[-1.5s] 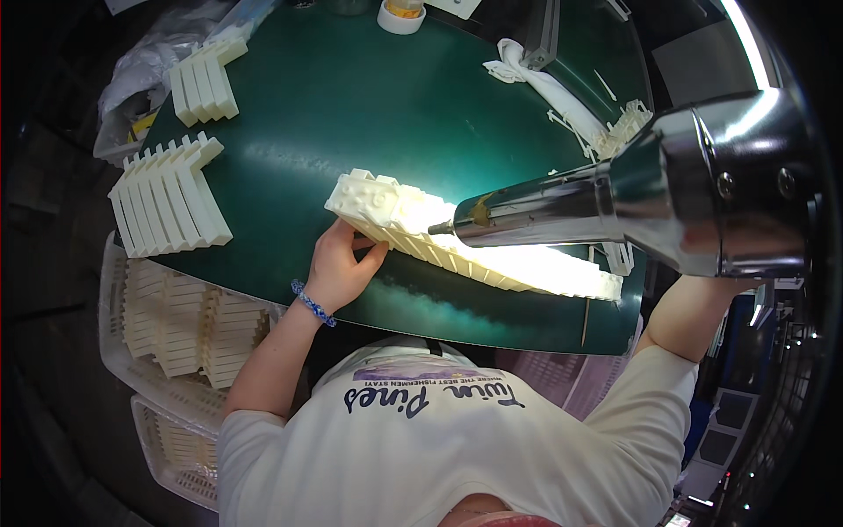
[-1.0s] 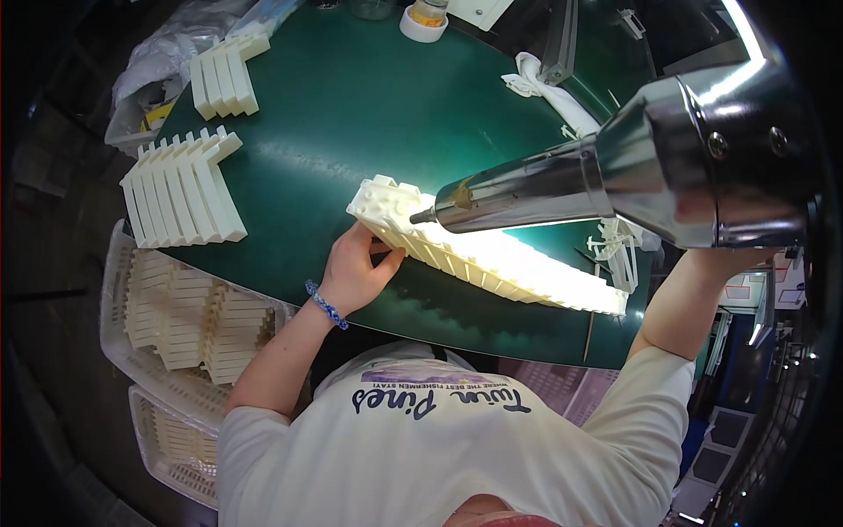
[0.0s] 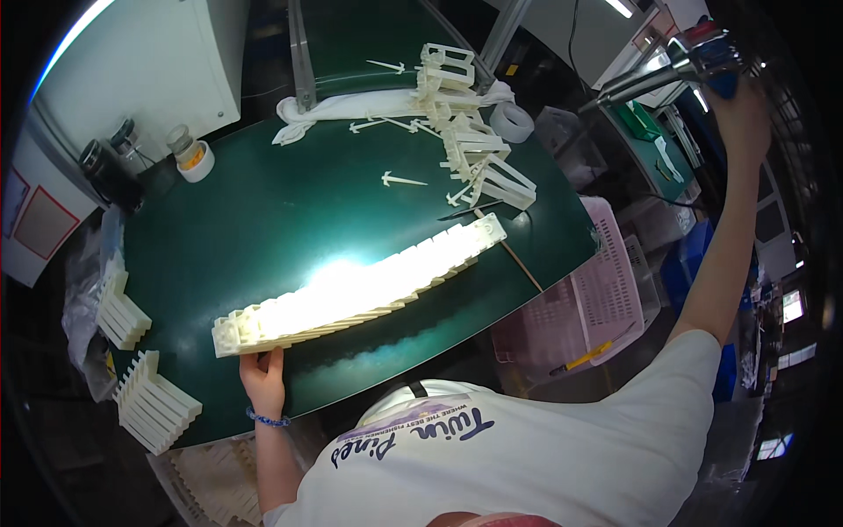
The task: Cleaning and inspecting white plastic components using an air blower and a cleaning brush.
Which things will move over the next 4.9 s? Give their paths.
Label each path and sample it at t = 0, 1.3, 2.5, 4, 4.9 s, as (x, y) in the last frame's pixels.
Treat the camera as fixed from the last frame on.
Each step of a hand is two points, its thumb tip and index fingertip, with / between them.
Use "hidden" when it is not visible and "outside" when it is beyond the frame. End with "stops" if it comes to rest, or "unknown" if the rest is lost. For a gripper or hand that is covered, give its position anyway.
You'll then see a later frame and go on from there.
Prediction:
chrome air blower with blue handle: (688, 61) (511, 108) stops
long row of white plastic parts: (389, 283) (380, 294) (373, 286) (326, 342) (283, 475)
left hand: (277, 349)/(257, 330) (253, 358)/(238, 333) (358, 378)/(319, 344) (294, 447)/(254, 434) (304, 503)/(305, 501)
right hand: (707, 75)/(736, 66) (463, 275)/(454, 267) (458, 266)/(447, 257) (458, 311)/(445, 279) (268, 448)/(260, 437)

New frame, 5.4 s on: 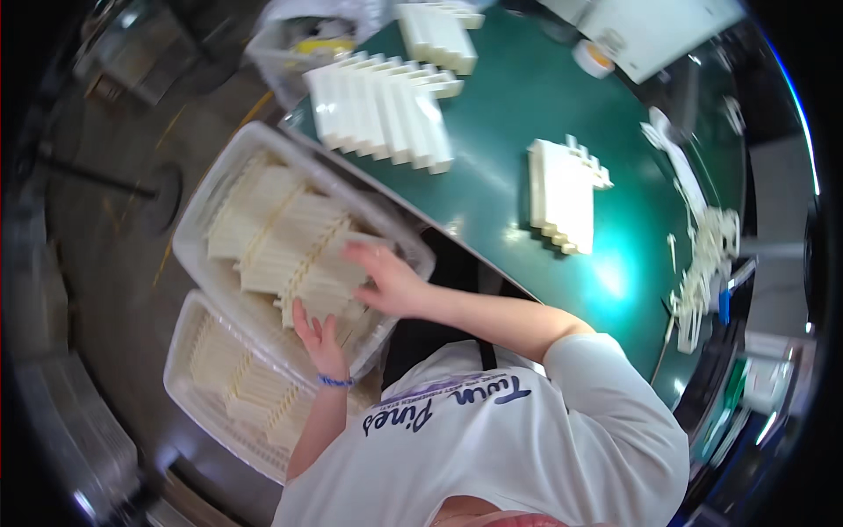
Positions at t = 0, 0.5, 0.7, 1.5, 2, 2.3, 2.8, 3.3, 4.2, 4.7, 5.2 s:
short stack of white plastic parts: (556, 194) (556, 194) (556, 206) (333, 325) (346, 321) (350, 321) hidden hidden hidden hidden hidden
white plastic frame part: (581, 204) (571, 207) (599, 232) (589, 231) (587, 232) (550, 266) (378, 275) hidden hidden hidden hidden
wooden cleaning brush with white tip: (665, 343) (665, 343) (665, 343) (665, 343) (665, 343) (665, 343) (665, 343) (665, 343) (664, 374) (682, 346) (693, 385)
white plastic frame part: (690, 329) (690, 329) (690, 329) (690, 329) (690, 329) (690, 329) (690, 329) (690, 329) (690, 329) (685, 322) (707, 353)
white plastic frame part: hidden hidden hidden hidden hidden hidden hidden hidden (758, 417) (739, 375) (783, 405)
left hand: (324, 318)/(308, 303) (547, 162)/(582, 161) (557, 176)/(589, 190) (337, 351)/(314, 327) (355, 344)/(335, 324) (360, 333)/(337, 307) (383, 293)/(368, 293) (383, 264)/(378, 239) (754, 448)/(757, 414) unknown
right hand: (360, 292)/(347, 254) (556, 257)/(571, 245) (599, 264)/(606, 266) (597, 265)/(604, 268) (596, 264)/(602, 268) (564, 307)/(571, 297) (538, 329)/(535, 309) (553, 352)/(555, 343) (667, 365)/(669, 364) (679, 345)/(695, 334) (700, 359)/(700, 337)

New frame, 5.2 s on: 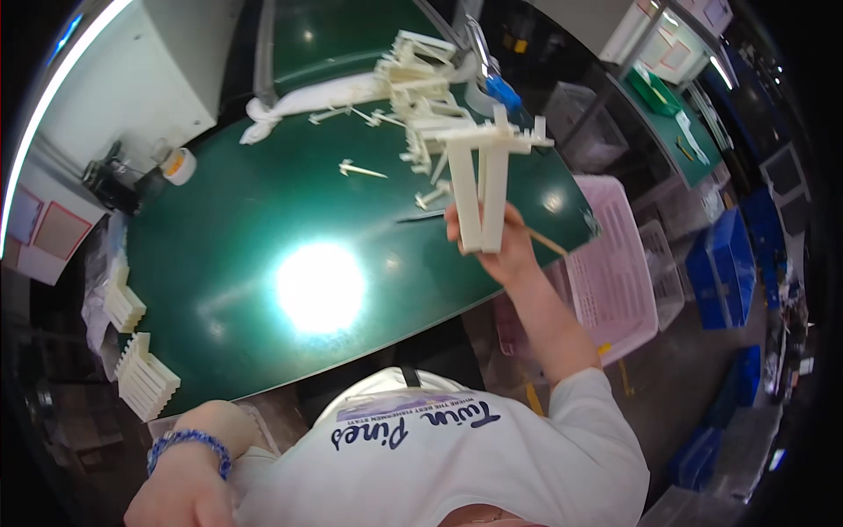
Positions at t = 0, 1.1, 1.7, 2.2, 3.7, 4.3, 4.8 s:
wooden cleaning brush with white tip: (529, 231) (370, 233) (372, 227) (364, 237) (422, 275) (419, 264) (404, 273)
white plastic frame part: (495, 184) (189, 236) (198, 231) (218, 246) (322, 279) (323, 286) (321, 289)
white plastic frame part: (465, 188) (197, 251) (165, 235) (208, 258) (310, 320) (301, 316) (291, 305)
right hand: (481, 212)/(458, 192) (363, 241)/(353, 237) (357, 226)/(347, 219) (356, 240)/(342, 236) (361, 288)/(391, 275) (353, 277)/(392, 269) (336, 288)/(373, 290)

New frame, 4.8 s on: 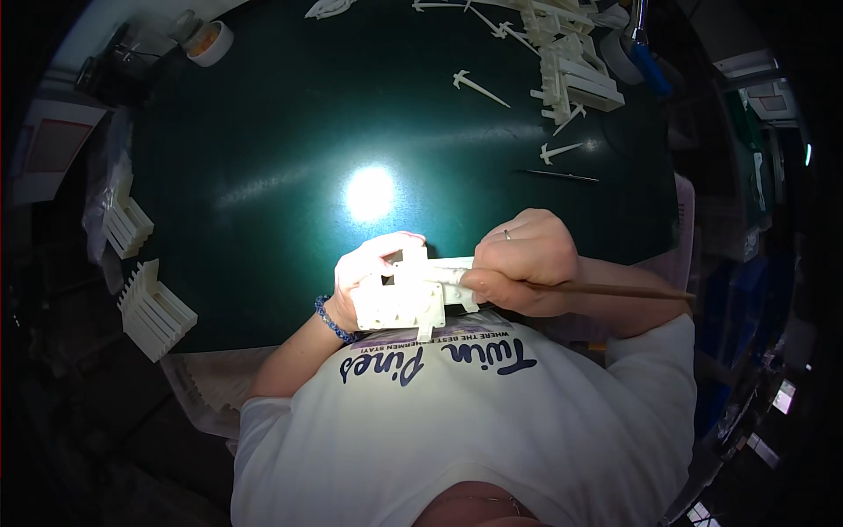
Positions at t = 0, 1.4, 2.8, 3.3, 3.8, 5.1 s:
wooden cleaning brush with white tip: (560, 285) (434, 175) (563, 184) (594, 92) (646, 130) (499, 203)
white plastic frame part: (445, 281) (378, 123) (394, 105) stops
white plastic frame part: (398, 300) (326, 200) (280, 260) (114, 365) (141, 344) (143, 331)
white plastic frame part: hidden (588, 94) (588, 94) (560, 83) (601, 97) (360, 195)
left hand: (416, 293)/(394, 273) (277, 184)/(319, 149) (232, 229)/(279, 204) (96, 376)/(100, 353) (129, 330)/(133, 326) (334, 177)/(361, 154)
right hand: (467, 282)/(508, 288) (418, 160)/(419, 157) (527, 140)/(522, 130) (594, 92)/(597, 81) (643, 124)/(648, 126) (494, 180)/(462, 180)

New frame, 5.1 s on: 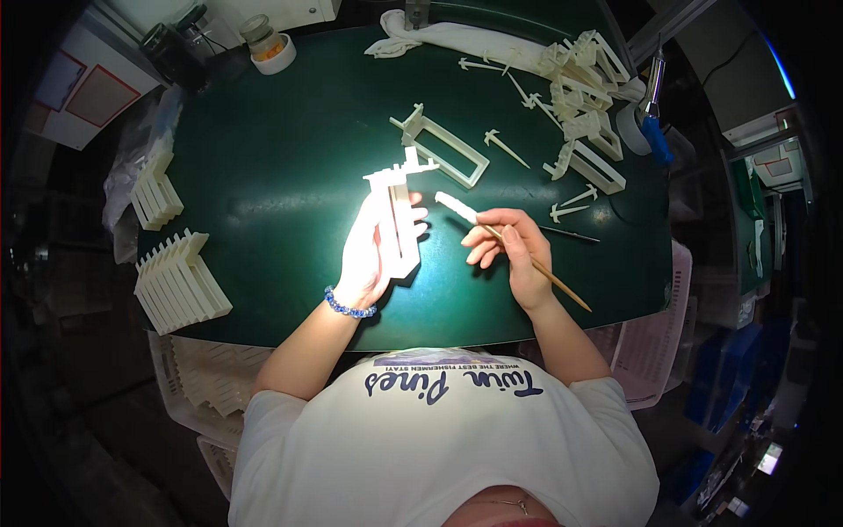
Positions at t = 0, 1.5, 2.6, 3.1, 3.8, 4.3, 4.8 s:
wooden cleaning brush with white tip: (514, 248) (568, 298) (528, 279) (474, 172) (477, 261) (583, 294) (590, 310)
white plastic frame part: (443, 148) (443, 148) (443, 148) (432, 161) (462, 258) (487, 312) (483, 314)
white plastic frame part: (396, 221) (439, 311) (430, 307) (430, 305) (412, 273) (447, 316) (437, 322)
left hand: (375, 201)/(400, 187) (449, 333)/(452, 301) (448, 329)/(447, 289) (440, 323)/(429, 279) (452, 307)/(409, 232) (456, 333)/(442, 279) (452, 333)/(438, 292)
right hand: (512, 227)/(485, 224) (490, 290)/(512, 300) (461, 267)/(466, 277) (454, 164)/(460, 144) (453, 243)/(444, 237) (582, 265)/(556, 296) (518, 295)/(543, 312)

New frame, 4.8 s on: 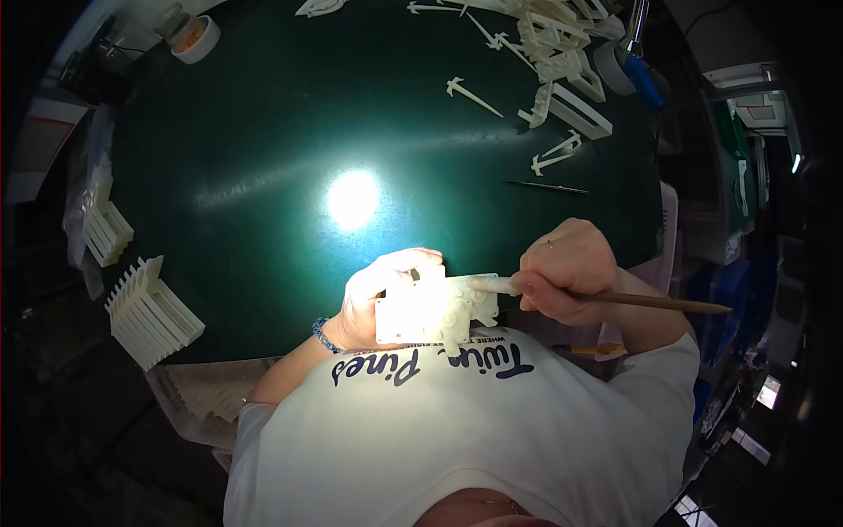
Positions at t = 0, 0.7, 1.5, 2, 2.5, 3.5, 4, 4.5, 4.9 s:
wooden cleaning brush with white tip: (595, 296) (581, 308) (581, 316) (633, 211) (625, 210) (554, 227) (569, 267) (562, 304) (543, 326)
white plastic frame part: (470, 299) (453, 297) (457, 298) (463, 299) (293, 142) (226, 107) stops
white plastic frame part: (419, 316) (417, 323) (414, 320) (413, 321) (267, 157) (215, 122) stops
white plastic frame part: (572, 111) (572, 111) (572, 111) (572, 111) (572, 111) (403, 197) (440, 278) (445, 299) (431, 299)
left hand: (438, 322)/(416, 281) (423, 313)/(412, 303) (424, 313)/(412, 295) (432, 321)/(416, 295) (268, 125)/(226, 110) (428, 236)/(411, 181) (445, 318)/(432, 275) (438, 325)/(439, 289) (431, 322)/(434, 289)
right hand: (510, 284)/(541, 298) (484, 289)/(537, 294) (494, 288)/(545, 297) (635, 189)/(605, 193) (618, 167)/(604, 160) (550, 190)/(508, 175) (565, 240)/(527, 253) (482, 293)/(491, 297) (460, 298)/(478, 301)

